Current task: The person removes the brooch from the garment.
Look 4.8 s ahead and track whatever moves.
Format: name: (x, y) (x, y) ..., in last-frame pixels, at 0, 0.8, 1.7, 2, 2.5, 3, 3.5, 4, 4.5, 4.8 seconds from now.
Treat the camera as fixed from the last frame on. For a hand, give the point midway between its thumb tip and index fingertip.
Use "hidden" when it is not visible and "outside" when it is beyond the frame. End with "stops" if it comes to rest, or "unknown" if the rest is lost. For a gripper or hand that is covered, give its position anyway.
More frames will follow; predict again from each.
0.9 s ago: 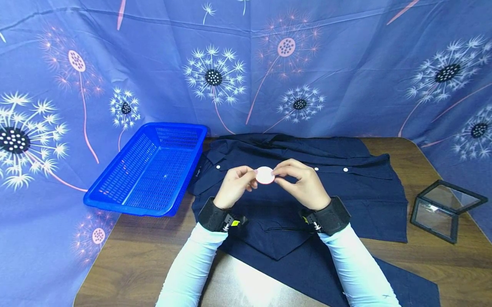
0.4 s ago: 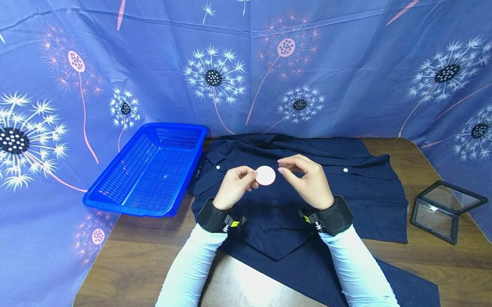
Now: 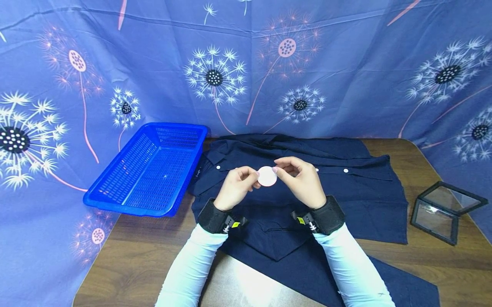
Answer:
right hand: (280, 165) (277, 173) (276, 176) (276, 176) (276, 176) (275, 175) (275, 176) (274, 176) (273, 176) (277, 173)

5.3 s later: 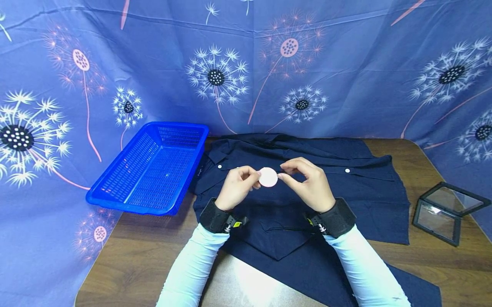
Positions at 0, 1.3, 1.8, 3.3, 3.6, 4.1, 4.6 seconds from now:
round red brooch with white back: (268, 177) (270, 177) (271, 179) (314, 169) (326, 171) (359, 176) (396, 185)
left hand: (265, 178) (267, 178) (268, 180) (258, 181) (250, 185) (241, 193) (239, 200)
right hand: (286, 173) (284, 182) (284, 181) (329, 173) (342, 174) (378, 178) (415, 188)

